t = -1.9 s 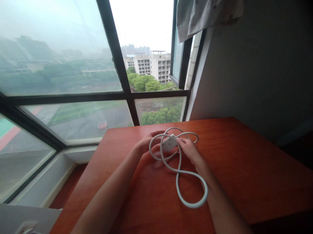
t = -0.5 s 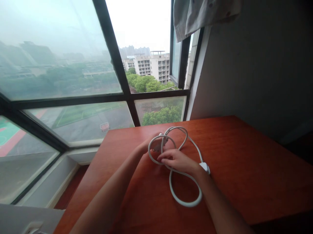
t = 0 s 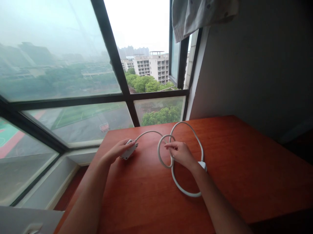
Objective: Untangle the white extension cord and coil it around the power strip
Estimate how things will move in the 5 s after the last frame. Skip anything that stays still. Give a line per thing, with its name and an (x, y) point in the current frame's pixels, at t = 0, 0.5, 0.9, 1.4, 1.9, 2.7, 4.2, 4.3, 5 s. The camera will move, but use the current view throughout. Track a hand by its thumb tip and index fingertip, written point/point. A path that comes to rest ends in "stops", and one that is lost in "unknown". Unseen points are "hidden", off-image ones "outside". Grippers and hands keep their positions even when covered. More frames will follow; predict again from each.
white power strip with extension cord: (169, 151) (165, 150) (164, 151) (161, 153) (161, 153) (161, 150) (158, 159) (158, 159) (161, 156)
left hand: (140, 143)/(138, 148) (116, 144)/(117, 147) (121, 144)/(121, 148) (125, 147)/(123, 151) (126, 143)/(125, 140) (155, 149)/(153, 152) (156, 144)/(156, 145) (157, 144)/(157, 145) (153, 141)/(154, 141)
right hand: (169, 148)/(164, 147) (169, 151)/(164, 152) (176, 145)/(172, 145) (194, 140)/(191, 140) (195, 141)/(198, 142) (186, 131)/(186, 127) (161, 151)/(159, 137) (161, 152)/(159, 137) (173, 155)/(167, 150)

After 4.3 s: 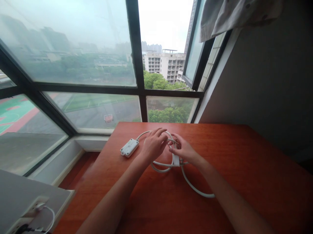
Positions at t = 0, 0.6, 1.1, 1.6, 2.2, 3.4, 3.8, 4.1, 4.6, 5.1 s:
white power strip with extension cord: (167, 156) (170, 153) (175, 149) stops
left hand: (168, 141)/(168, 142) (164, 138)/(165, 137) (159, 136)/(162, 138) (157, 138)/(160, 139) (157, 139)/(158, 141) (158, 142)/(160, 141) (153, 136)/(155, 134) (147, 139)/(148, 137) (137, 138)/(138, 134) (139, 139)/(137, 135)
right hand: (171, 149)/(170, 135) (184, 154)/(177, 148) (235, 147)/(227, 141) (264, 149)/(258, 144) (231, 147)/(231, 144) (226, 150)/(225, 148) (223, 151)/(224, 147) (224, 150)/(227, 146) (228, 150)/(228, 147) (229, 151)/(228, 149)

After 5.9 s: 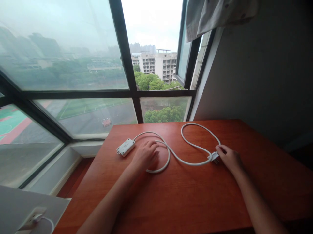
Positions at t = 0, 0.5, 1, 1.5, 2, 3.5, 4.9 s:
white power strip with extension cord: (170, 150) (171, 151) (173, 155) (163, 145) (160, 144) (157, 150) (158, 148)
left hand: (158, 152)/(161, 148) (184, 169)/(182, 167) (180, 162)/(181, 164) (159, 136)/(162, 137) (154, 131)/(158, 134) (169, 152)/(172, 150) (160, 125)/(158, 131)
right hand: (217, 148)/(216, 148) (209, 152)/(206, 153) (210, 150)/(207, 151) (212, 149)/(209, 150) (215, 147)/(214, 147) (232, 180)/(221, 174) (184, 132)/(179, 130)

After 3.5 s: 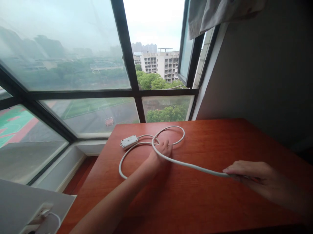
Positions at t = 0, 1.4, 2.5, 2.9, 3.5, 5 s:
left hand: (172, 151)/(175, 149) (162, 124)/(161, 130) (165, 131)/(165, 130) (165, 134)/(166, 132) (164, 130)/(164, 127) (163, 131)/(163, 134)
right hand: (236, 180)/(224, 174) (186, 131)/(182, 130) (188, 132)/(185, 129) (181, 137)/(183, 130) stops

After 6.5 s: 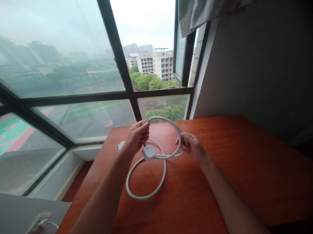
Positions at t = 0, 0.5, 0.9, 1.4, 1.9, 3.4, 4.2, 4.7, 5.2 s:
white power strip with extension cord: (154, 155) (155, 151) (157, 150) (156, 150) (154, 150) (163, 146) (168, 145) (168, 145) (168, 148)
left hand: (151, 124)/(146, 127) (150, 123)/(145, 126) (149, 121)/(147, 127) (150, 124)/(147, 127) (146, 124)/(144, 127) (149, 126)/(149, 131) (158, 136)/(157, 136) (155, 132)/(151, 126) (186, 136)/(179, 132)
right hand: (182, 134)/(179, 140) (183, 135)/(178, 131) (178, 139)/(175, 136) (179, 137)/(177, 136) (178, 135)/(175, 131) (167, 146)/(175, 134) (177, 138)/(182, 129) (175, 139)/(179, 130) (171, 143)/(173, 136)

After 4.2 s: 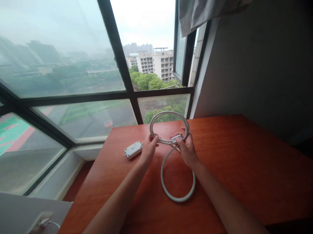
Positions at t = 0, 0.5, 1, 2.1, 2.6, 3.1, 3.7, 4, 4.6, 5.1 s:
white power strip with extension cord: (169, 144) (168, 145) (169, 148) (169, 153) (170, 157) (170, 158) (159, 145) (152, 138) (149, 128) (145, 109)
left hand: (159, 136)/(158, 136) (156, 132)/(152, 126) (186, 136)/(180, 132) (172, 129)/(168, 133) (168, 152)/(184, 138) (170, 150)/(182, 135) (155, 139)/(152, 134) (143, 129)/(142, 122) (134, 118)/(131, 109) (119, 93)/(108, 82)
right hand: (178, 138)/(183, 128) (176, 139)/(180, 130) (172, 143)/(174, 136) (168, 145)/(168, 137) (168, 147)/(169, 137) (169, 147)/(167, 141) (175, 146)/(170, 146) (176, 162)/(172, 160) (205, 106)/(204, 108) (218, 43)/(208, 59)

